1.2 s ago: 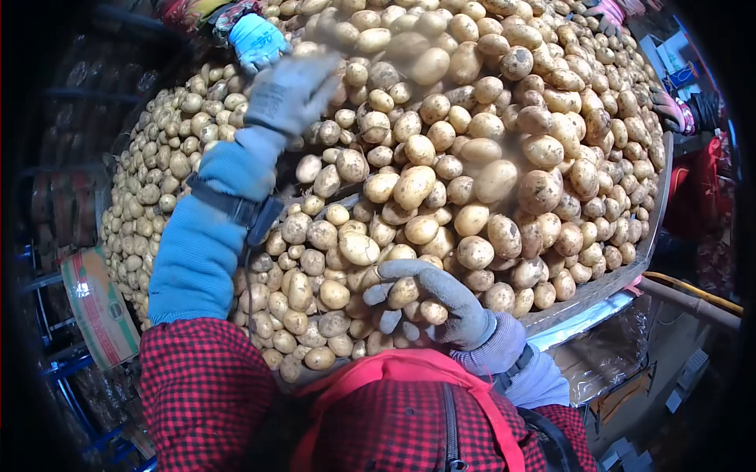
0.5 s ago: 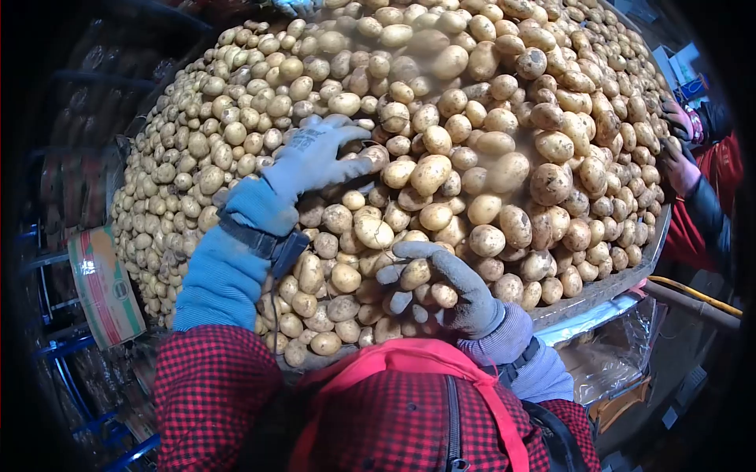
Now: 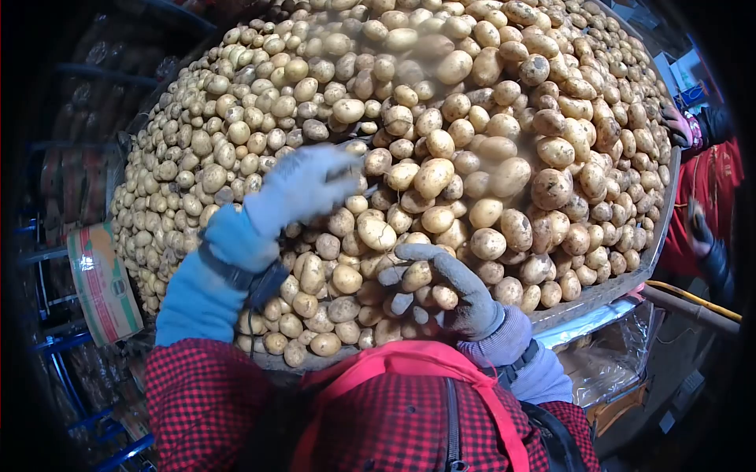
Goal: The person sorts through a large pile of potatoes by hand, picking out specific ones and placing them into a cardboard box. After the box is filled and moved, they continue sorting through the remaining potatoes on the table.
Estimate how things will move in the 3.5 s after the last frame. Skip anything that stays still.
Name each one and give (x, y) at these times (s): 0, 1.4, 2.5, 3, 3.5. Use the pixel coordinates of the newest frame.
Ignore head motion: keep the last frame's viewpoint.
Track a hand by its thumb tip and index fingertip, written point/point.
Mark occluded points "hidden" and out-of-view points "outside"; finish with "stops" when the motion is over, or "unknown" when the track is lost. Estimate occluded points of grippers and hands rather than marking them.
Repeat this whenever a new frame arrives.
handful of small potatoes: (429, 286) (426, 280) (413, 294) stops
left hand: (360, 191)/(361, 173) (381, 190)/(384, 151) (354, 172)/(347, 140) (319, 227)/(334, 194) (319, 201)/(316, 193)
right hand: (442, 256)/(396, 252) (449, 252)/(400, 243) (411, 317)/(410, 254) (411, 315)/(406, 252) (421, 304)/(402, 249)

